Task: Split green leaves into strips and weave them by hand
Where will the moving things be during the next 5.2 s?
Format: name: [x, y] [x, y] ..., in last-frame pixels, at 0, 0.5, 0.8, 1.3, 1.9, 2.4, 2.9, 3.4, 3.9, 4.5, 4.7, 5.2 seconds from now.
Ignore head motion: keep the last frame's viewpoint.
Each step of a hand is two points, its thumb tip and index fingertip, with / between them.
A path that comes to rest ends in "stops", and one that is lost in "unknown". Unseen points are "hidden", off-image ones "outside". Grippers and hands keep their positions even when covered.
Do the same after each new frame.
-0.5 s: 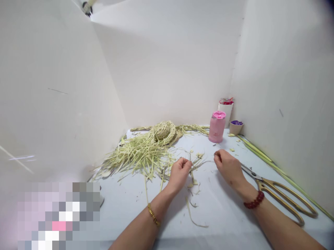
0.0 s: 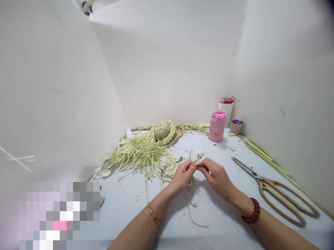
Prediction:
left hand: [198, 164]/[196, 172] [199, 167]/[202, 176] [197, 168]/[201, 177] [197, 169]/[201, 178] [196, 161]/[201, 166] [194, 162]/[192, 165] [199, 170]/[195, 174] [196, 169]/[198, 172] [197, 168]/[200, 169] [196, 167]/[197, 171] [195, 166]/[195, 171] [195, 166]/[196, 168]
right hand: [200, 167]/[198, 171] [208, 159]/[205, 161] [201, 163]/[196, 168] [202, 164]/[203, 168] [200, 164]/[204, 170] [198, 169]/[196, 175] [200, 170]/[198, 174] [198, 164]/[200, 169] [199, 165]/[202, 170] [201, 167]/[198, 171] [199, 167]/[200, 173] [198, 165]/[201, 171]

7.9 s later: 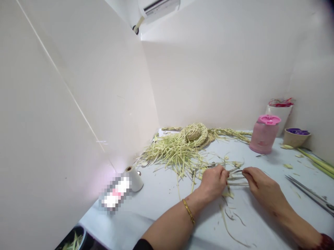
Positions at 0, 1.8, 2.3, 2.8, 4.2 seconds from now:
thin green leaf strip: [235, 174] hidden hidden [230, 174] [228, 168]

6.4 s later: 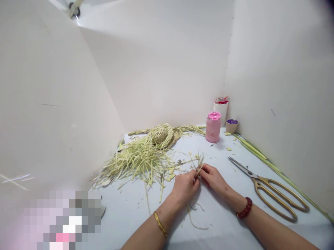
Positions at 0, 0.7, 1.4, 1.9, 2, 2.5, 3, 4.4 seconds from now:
thin green leaf strip: [199, 172] [197, 172] [199, 168] [208, 164] [209, 165] [202, 170] [208, 159] [202, 171]
left hand: [196, 180]/[198, 180] [199, 180]/[201, 183] [191, 168]/[192, 170] [175, 157]/[179, 158] [173, 156]/[175, 157] [161, 155]/[163, 151] [180, 159]/[182, 160] [195, 177]/[194, 184]
right hand: [197, 169]/[199, 175] [197, 168]/[197, 173] [199, 166]/[199, 171] [208, 158]/[207, 159] [208, 159]/[208, 161] [202, 165]/[202, 170] [209, 159]/[210, 163] [208, 160]/[214, 169]

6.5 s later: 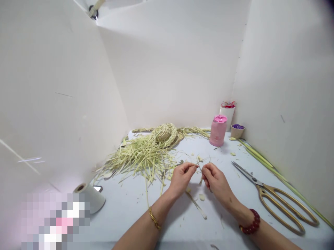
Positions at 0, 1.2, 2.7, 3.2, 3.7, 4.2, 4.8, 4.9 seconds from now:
thin green leaf strip: [200, 169] [200, 173] [200, 163] [205, 170] [196, 171] [192, 179] [198, 174] [199, 173]
left hand: [197, 168]/[199, 170] [198, 173]/[200, 181] [186, 163]/[189, 166] [201, 169]/[207, 179] [195, 165]/[195, 170] [194, 185]/[196, 189] [196, 175]/[197, 177] [195, 174]/[198, 177]
right hand: [202, 169]/[203, 175] [202, 168]/[199, 167] [215, 159]/[215, 165] [209, 167]/[206, 171] [201, 176]/[196, 177] [199, 181]/[193, 186] [200, 172]/[201, 178] [200, 171]/[202, 177]

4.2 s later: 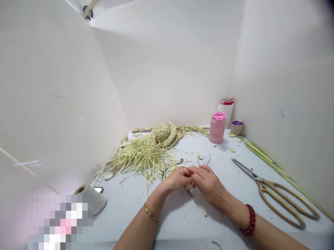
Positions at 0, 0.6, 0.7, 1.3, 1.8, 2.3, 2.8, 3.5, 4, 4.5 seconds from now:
thin green leaf strip: [192, 178] [198, 172] [198, 171] [200, 171] [201, 170] [199, 171] [200, 169] [198, 169] [201, 167] [200, 167]
left hand: [193, 183]/[196, 187] [196, 173]/[197, 175] [195, 173]/[198, 175] [197, 171]/[200, 173] [197, 170]/[198, 174] [198, 167]/[197, 173] [197, 170]/[198, 172] [195, 168]/[194, 171] [192, 164]/[193, 162] [194, 168]/[197, 173]
right hand: [199, 179]/[192, 185] [200, 170]/[200, 176] [200, 169]/[201, 175] [200, 165]/[205, 174] [200, 166]/[204, 176] [200, 167]/[202, 173] [200, 167]/[204, 173] [201, 170]/[200, 173] [203, 169]/[203, 172] [204, 167]/[203, 171]

